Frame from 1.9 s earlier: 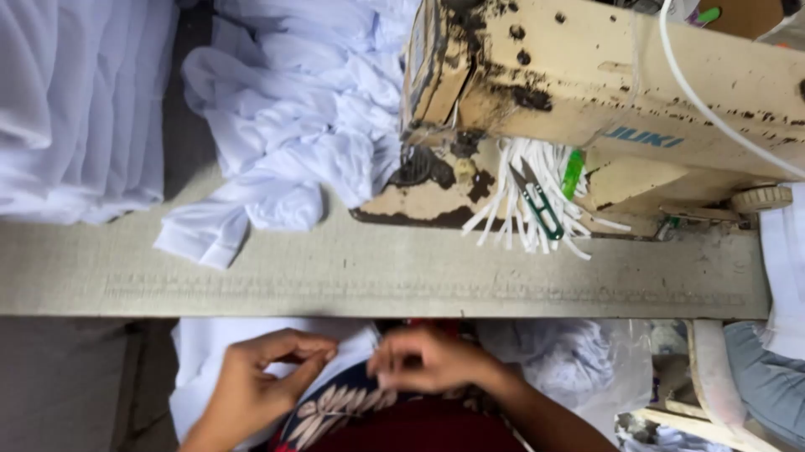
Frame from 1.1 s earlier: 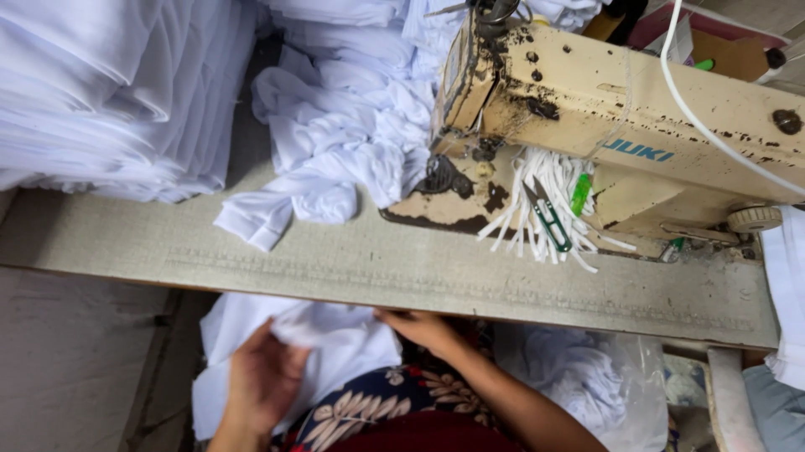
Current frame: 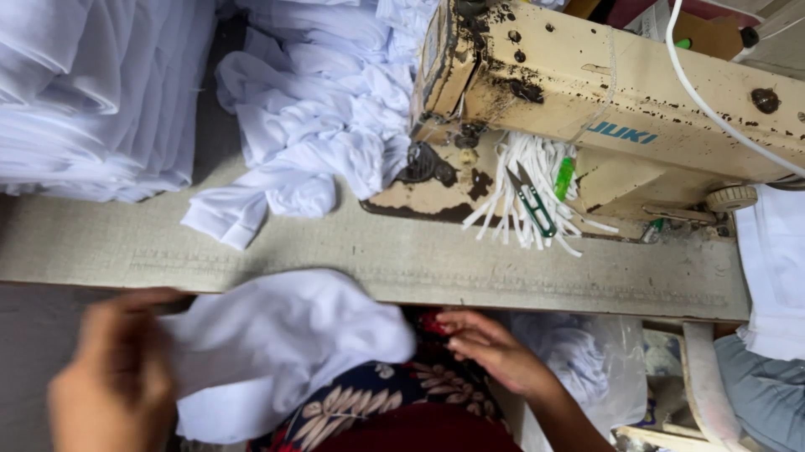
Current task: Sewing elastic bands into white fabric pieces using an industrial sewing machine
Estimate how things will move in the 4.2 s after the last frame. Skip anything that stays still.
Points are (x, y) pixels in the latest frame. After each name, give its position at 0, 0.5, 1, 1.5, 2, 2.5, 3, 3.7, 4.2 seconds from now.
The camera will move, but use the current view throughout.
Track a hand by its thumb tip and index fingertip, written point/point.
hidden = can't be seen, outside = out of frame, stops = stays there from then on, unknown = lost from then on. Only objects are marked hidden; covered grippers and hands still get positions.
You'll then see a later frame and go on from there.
white fabric piece: (296, 329) (367, 340) (403, 302) (411, 259) (408, 246) (407, 230) stops
white elastic band: hidden hidden hidden hidden (538, 179) (449, 237) (360, 274) (404, 270) (405, 258)
left hand: (149, 333)/(168, 298) (422, 392)/(445, 321) (411, 336)/(421, 269) (400, 173)/(407, 166) (395, 135)/(399, 131) (452, 242)/(463, 184) (248, 293)/(261, 274) (386, 271)/(390, 234) (393, 255)/(402, 231)
right hand: (452, 344)/(440, 320) (387, 365)/(376, 338) (428, 312)/(418, 300) (431, 174)/(443, 180) (523, 171)/(539, 169) (442, 244)/(440, 248) (487, 276)/(483, 271) (428, 280)/(422, 271) (393, 263)/(396, 242)

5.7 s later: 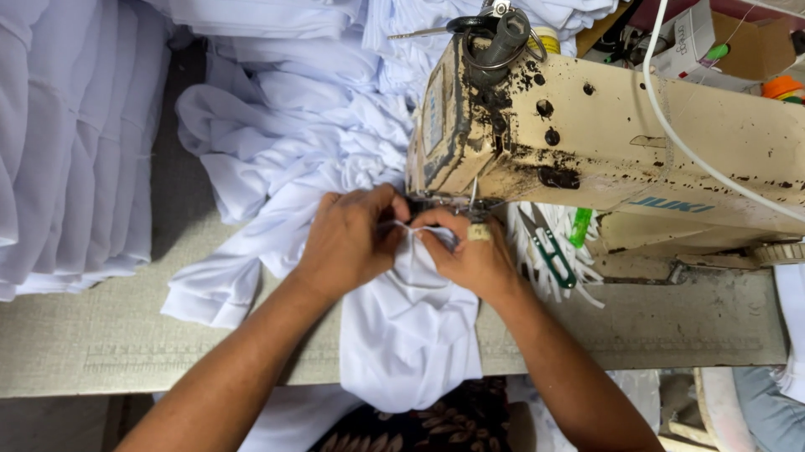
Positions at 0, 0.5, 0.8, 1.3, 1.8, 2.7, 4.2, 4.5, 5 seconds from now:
white fabric piece: (410, 324) (409, 320) (407, 318) (418, 332) (418, 335) (352, 330) (305, 303) (311, 311) (276, 308)
white elastic band: (413, 231) (409, 254) (412, 254) hidden hidden (400, 246) (403, 264) (390, 278) (396, 246)
left hand: (399, 238)/(401, 221) (385, 229)/(400, 220) (391, 222)/(401, 214) (450, 258)/(424, 198) (448, 257)/(435, 206) (413, 251)/(423, 239) (411, 386)/(402, 384) (391, 406)/(430, 365) (390, 311)/(419, 288)
right hand: (425, 242)/(418, 230) (446, 232)/(420, 223) (446, 230)/(420, 216) (729, 267)/(712, 255) (550, 250)/(560, 239) (447, 227)/(473, 240) (439, 344)/(429, 352) (433, 364)/(429, 312) (410, 370)/(399, 365)

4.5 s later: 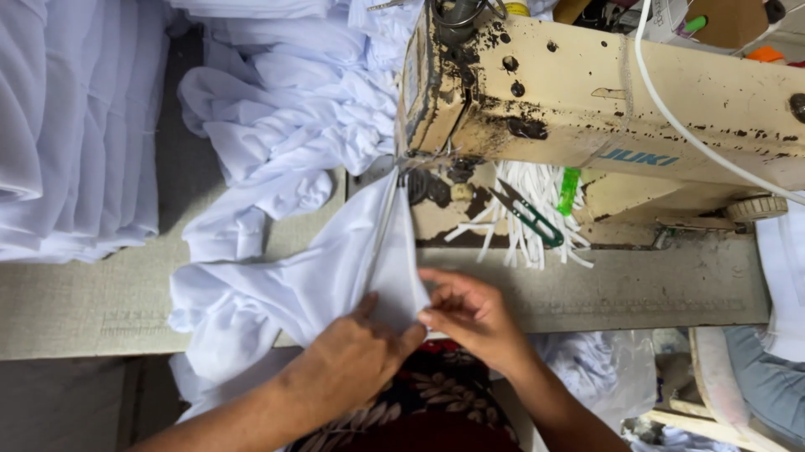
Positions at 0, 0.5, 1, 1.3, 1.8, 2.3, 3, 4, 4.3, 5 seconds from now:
white fabric piece: (308, 279) (274, 272) (247, 245) (268, 249) (279, 249) (281, 257) (239, 224) (297, 267) (277, 242) (284, 223)
white elastic band: (381, 245) (384, 211) (381, 217) (377, 216) (397, 226) (378, 222) (377, 208) (377, 238) hidden hidden
left hand: (385, 364)/(421, 325) (380, 272)/(407, 250) (371, 199)/(385, 188) (358, 255)/(355, 229) (406, 295)/(382, 304) (409, 299)/(373, 298) (356, 216)/(364, 204) (409, 363)/(411, 342) (377, 273)/(410, 250) (392, 304)/(367, 297)
right hand: (423, 322)/(419, 275) (401, 326)/(390, 321) (404, 226)/(390, 222) (383, 259)/(374, 216) (421, 304)/(414, 314) (402, 327)/(391, 319) (402, 223)/(391, 217) (416, 331)/(397, 314) (390, 326)/(388, 320) (408, 274)/(393, 244)

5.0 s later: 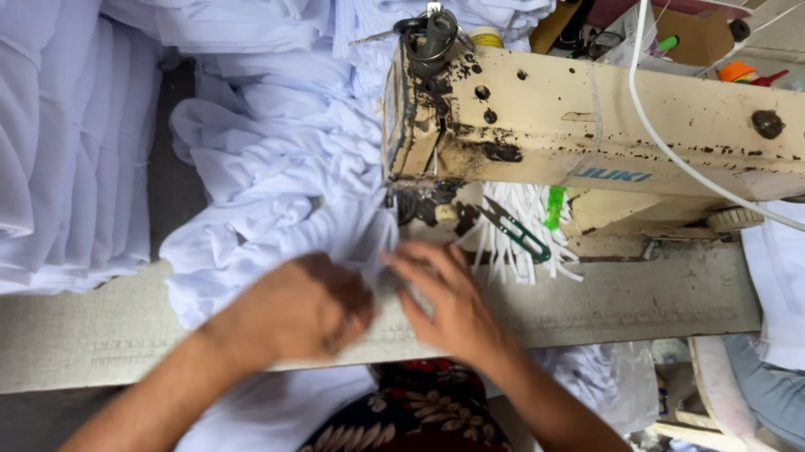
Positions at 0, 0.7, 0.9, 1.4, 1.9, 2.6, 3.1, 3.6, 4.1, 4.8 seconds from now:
white fabric piece: (277, 245) (257, 246) (241, 231) (255, 240) (225, 226) (242, 240) stops
white fabric piece: (283, 404) (283, 404) (283, 404) (283, 404) (283, 404) (256, 434) (288, 422) outside (259, 441) (289, 451)
left hand: (383, 323)/(359, 316) (380, 248)/(397, 229) (343, 237)/(368, 233) (379, 256)/(395, 243) (348, 229)/(358, 211) (329, 372)/(324, 372) (213, 398)/(229, 379) outside outside/(174, 424) outside/(141, 394)
right hand: (399, 292)/(384, 262) (392, 280)/(386, 271) (388, 250)/(380, 236) (389, 301)/(380, 294) (362, 314)/(340, 276) (349, 382)/(358, 371) (368, 352)/(369, 340) (365, 443)/(363, 447) (432, 408)/(419, 378) (448, 420)/(436, 410)

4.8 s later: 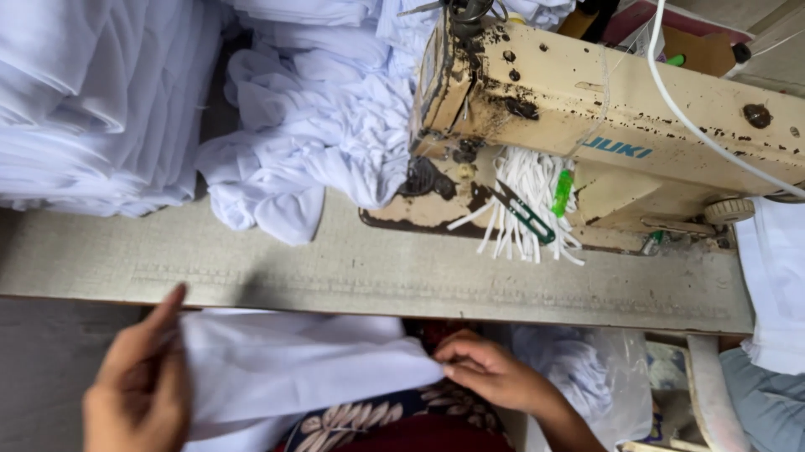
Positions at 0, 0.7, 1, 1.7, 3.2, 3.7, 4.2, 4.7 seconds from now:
white fabric piece: (302, 364) (415, 271) (409, 258) (421, 257) (421, 257) (421, 257) (413, 251) (412, 244)
white elastic band: hidden hidden hidden (492, 212) (396, 270) (408, 203) (408, 223) (409, 220)
left hand: (175, 344)/(179, 292) (403, 211)/(402, 209) (394, 169)/(397, 161) (408, 234)/(425, 209) (398, 263)/(407, 236) (403, 195)/(410, 196) (405, 193)/(406, 186) (386, 196)/(402, 195)
right hand: (446, 371)/(435, 363) (436, 204)/(444, 203) (421, 159)/(437, 175) (491, 209)/(490, 206) (401, 274)/(404, 258) (416, 203)/(413, 198) (417, 203)/(419, 197) (439, 200)/(421, 202)

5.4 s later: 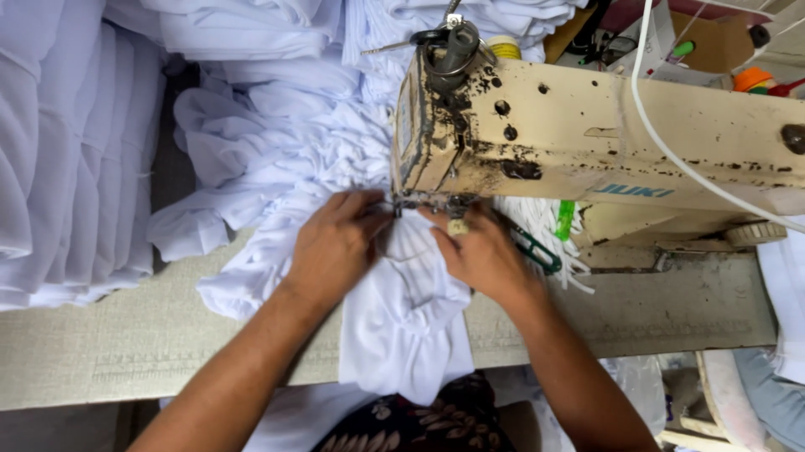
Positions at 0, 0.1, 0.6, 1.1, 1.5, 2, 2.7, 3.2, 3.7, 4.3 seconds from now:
white fabric piece: (405, 314) (410, 316) (415, 326) (349, 328) (341, 327) (345, 329) (363, 320) (285, 326) (303, 327) (278, 317)
white elastic band: (405, 256) (411, 257) (398, 246) (384, 235) (381, 228) (391, 231) (382, 255) (378, 269) (374, 281) (382, 241)
green thread snips: (533, 246) (533, 246) (533, 246) (512, 234) (513, 225) (514, 230) (515, 238) stops
left hand: (382, 233)/(391, 220) (395, 252)/(402, 235) (434, 260)/(414, 209) (388, 246)/(409, 224) (383, 242)/(400, 231) (396, 243)/(408, 231) (385, 371)/(375, 323) (403, 258)/(391, 243) (391, 408)/(424, 368) (385, 301)/(407, 275)
right hand: (435, 236)/(425, 220) (482, 234)/(479, 223) (685, 262)/(678, 244) (527, 238)/(513, 227) (528, 235)/(523, 228) (437, 226)/(464, 237) (412, 290)/(410, 255) (375, 394)/(386, 379) (423, 363)/(420, 314) (405, 361)/(394, 357)

